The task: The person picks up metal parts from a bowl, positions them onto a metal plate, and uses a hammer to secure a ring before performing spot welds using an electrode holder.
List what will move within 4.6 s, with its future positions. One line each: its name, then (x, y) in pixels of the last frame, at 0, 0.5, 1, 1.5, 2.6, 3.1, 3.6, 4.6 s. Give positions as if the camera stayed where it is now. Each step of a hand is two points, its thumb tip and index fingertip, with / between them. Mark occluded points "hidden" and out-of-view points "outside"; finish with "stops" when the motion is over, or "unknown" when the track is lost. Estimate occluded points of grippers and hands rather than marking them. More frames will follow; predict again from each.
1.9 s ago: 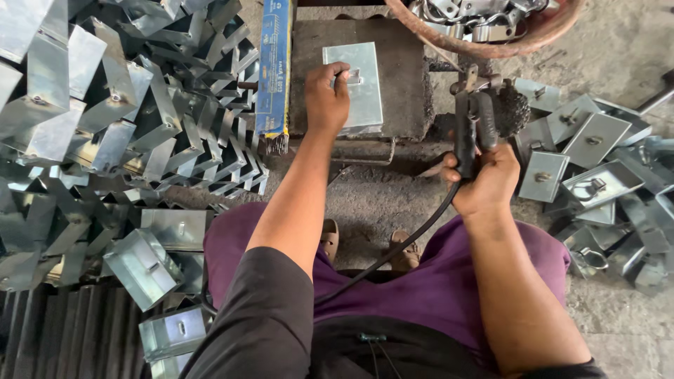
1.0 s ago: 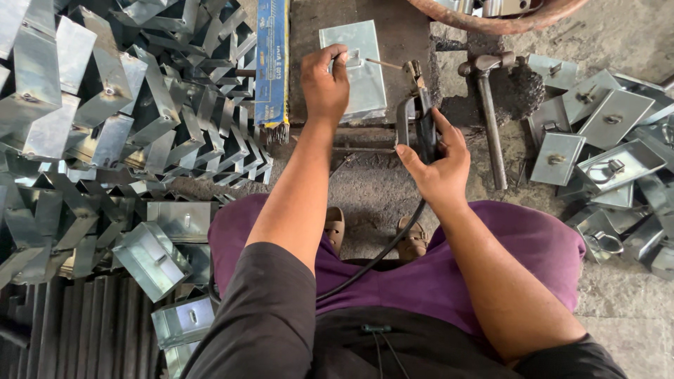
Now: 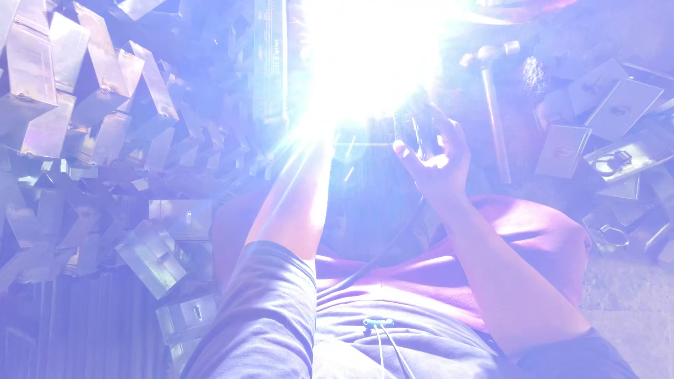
black electrode holder: (417, 118) (420, 112) (421, 111) (417, 112) (458, 99) (455, 101) (495, 104) (439, 122)
galvanized metal box with ring: (356, 59) (358, 57) (360, 54) (360, 54) (360, 54) (340, 38) (370, 53) (357, 87)
left hand: (347, 46)/(348, 40) (346, 46)/(349, 42) (345, 50)/(339, 42) (348, 54)/(332, 45) (332, 43)/(295, 34) (353, 64)/(314, 48) (330, 101)/(393, 94) (317, 133)/(303, 59)
right hand: (399, 145)/(426, 107) (397, 145)/(431, 108) (398, 142)/(434, 105) (395, 143)/(432, 104) (430, 125)/(471, 92) (430, 125)/(470, 95) (479, 130)/(508, 104) (420, 144)/(451, 111)

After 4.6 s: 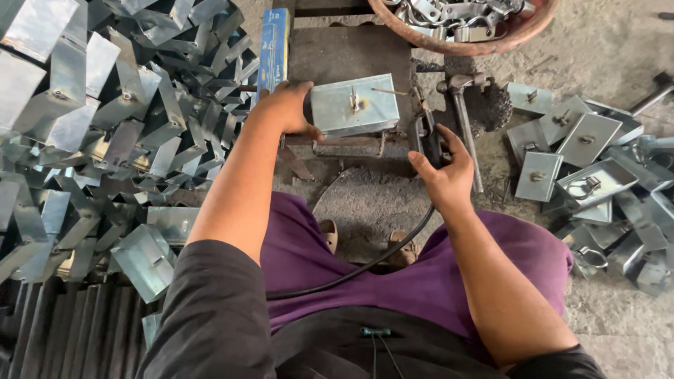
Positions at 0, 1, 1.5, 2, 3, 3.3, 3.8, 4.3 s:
black electrode holder: (429, 135) (416, 132) (412, 135) (409, 135) (382, 138) (353, 154) (352, 146) (350, 143)
galvanized metal box with ring: (355, 105) (358, 100) (357, 100) (355, 101) (332, 96) stops
left hand: (317, 145)/(307, 80) (320, 138)/(310, 75) (320, 139)/(310, 74) (319, 138)/(311, 76) (375, 378)/(398, 332) (290, 300)/(326, 252) (245, 98)/(262, 97) (249, 96)/(264, 95)
right hand: (412, 154)/(439, 126) (409, 150)/(423, 127) (403, 156)/(424, 127) (401, 156)/(419, 129) (387, 164)/(399, 130) (368, 177)/(364, 154) (364, 169)/(358, 147) (362, 168)/(359, 144)

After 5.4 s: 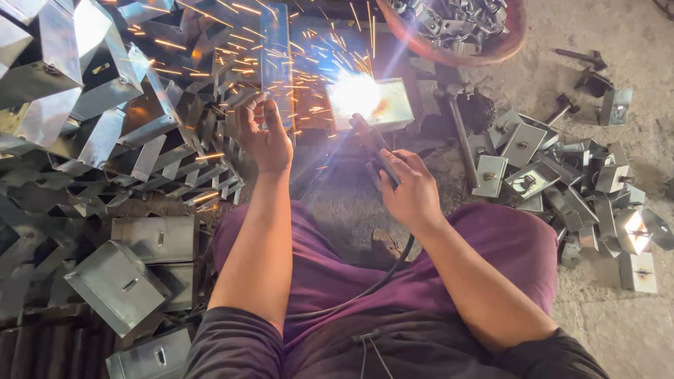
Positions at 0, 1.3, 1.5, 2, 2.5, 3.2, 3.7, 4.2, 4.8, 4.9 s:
black electrode holder: (377, 151) (535, 282) (527, 291) (531, 278) stops
galvanized metal box with ring: (371, 104) (356, 101) (346, 146) (530, 166) stops
slotted galvanized metal box: (117, 287) hidden hidden hidden hidden (101, 309) (291, 174) (345, 134) (324, 116) (324, 116)
left hand: (271, 103)/(264, 96) (361, 130)/(377, 65) (388, 168)/(419, 133) (486, 190)/(494, 151) (168, 197)/(146, 190) (135, 297)/(128, 299) (259, 176)/(262, 177) (377, 155)/(360, 161) (481, 73)/(469, 66) (488, 72)/(479, 58)
right hand: (384, 173)/(383, 151) (538, 275)/(516, 276) (530, 281)/(515, 289) (569, 284)/(560, 291) (500, 161)/(500, 163) (383, 146)/(385, 148) (428, 157)/(423, 156) (396, 173)/(392, 170) (371, 180)/(374, 164) (378, 174)/(384, 157)

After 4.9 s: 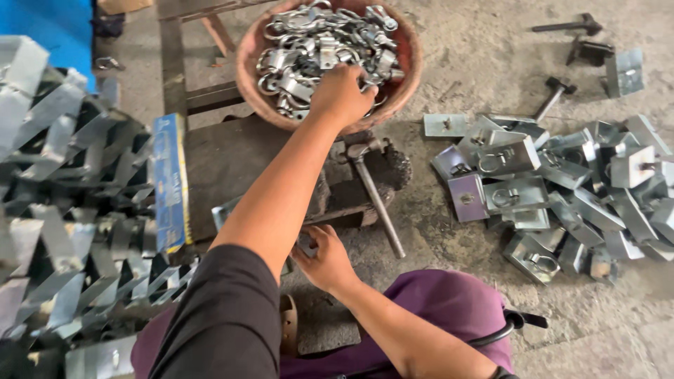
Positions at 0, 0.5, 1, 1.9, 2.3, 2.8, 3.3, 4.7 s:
left hand: (376, 90)/(363, 77) (407, 69)/(394, 35) (389, 78)/(396, 32) (374, 80)/(378, 64) (336, 110)/(351, 90) (360, 48)/(354, 9) (360, 50)/(364, 24) (353, 48)/(354, 20)
right hand: (293, 251)/(301, 226) (299, 241)/(302, 220) (310, 232)/(308, 215) (312, 222)/(305, 214) (307, 225)/(304, 218) (306, 223)/(301, 217) (312, 216)/(305, 210) (318, 212)/(311, 208)

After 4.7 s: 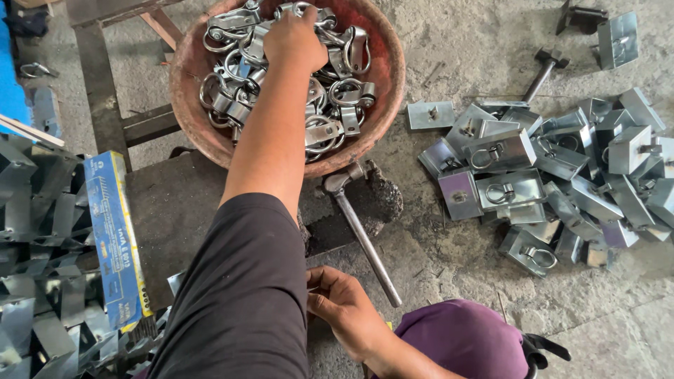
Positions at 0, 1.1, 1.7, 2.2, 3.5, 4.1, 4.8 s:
slotted galvanized metal box: (178, 284) (178, 284) (178, 284) (178, 284) (178, 284) (178, 284) (247, 324)
steel ring with strap: hidden hidden hidden (286, 51) (252, 311) (242, 281) (241, 285)
steel-handled hammer: (356, 227) (356, 227) (356, 227) (356, 227) (356, 227) (367, 208) (281, 334)
left hand: (314, 50)/(309, 12) (292, 138)/(316, 109) (235, 105)/(240, 117) (304, 55)/(278, 72) (234, 292)/(241, 289) (229, 263)/(223, 260) (228, 269)/(224, 264)
right hand: (305, 296)/(295, 285) (300, 309)/(293, 293) (302, 309)/(296, 290) (303, 302)/(298, 285) (296, 319)/(290, 300) (389, 230)/(394, 205) (330, 346)/(347, 337)

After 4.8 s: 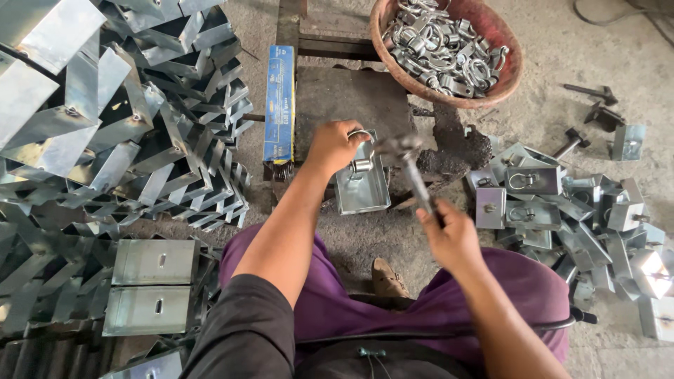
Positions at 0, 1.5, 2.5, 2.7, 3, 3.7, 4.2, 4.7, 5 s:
black electrode holder: (581, 316) (581, 316) (581, 316) (581, 316) (581, 316) (540, 298) (597, 182) (436, 163) (405, 163)
slotted galvanized metal box: (361, 175) (365, 167) (372, 162) (355, 137) (342, 139) (345, 132) (340, 127) stops
steel ring with strap: (361, 154) (360, 152) (368, 145) (347, 104) (340, 141) (342, 124) (336, 119) stops
steel-handled hammer: (413, 175) (570, 291) (452, 155) stops
left hand: (368, 134)/(361, 133) (354, 137)/(347, 129) (361, 131)/(351, 126) (350, 154)/(341, 146) (343, 164)/(332, 153) (345, 123)/(342, 117) (337, 118)/(331, 112) (330, 118)/(328, 110) (331, 119)/(328, 113)
right hand: (419, 213)/(424, 219) (486, 254)/(465, 235) (456, 189)/(461, 183) (454, 190)/(457, 173) (451, 189)/(457, 171) (536, 275)/(516, 286) (585, 209)/(585, 188) (408, 178)/(424, 162) (372, 192)/(404, 164)

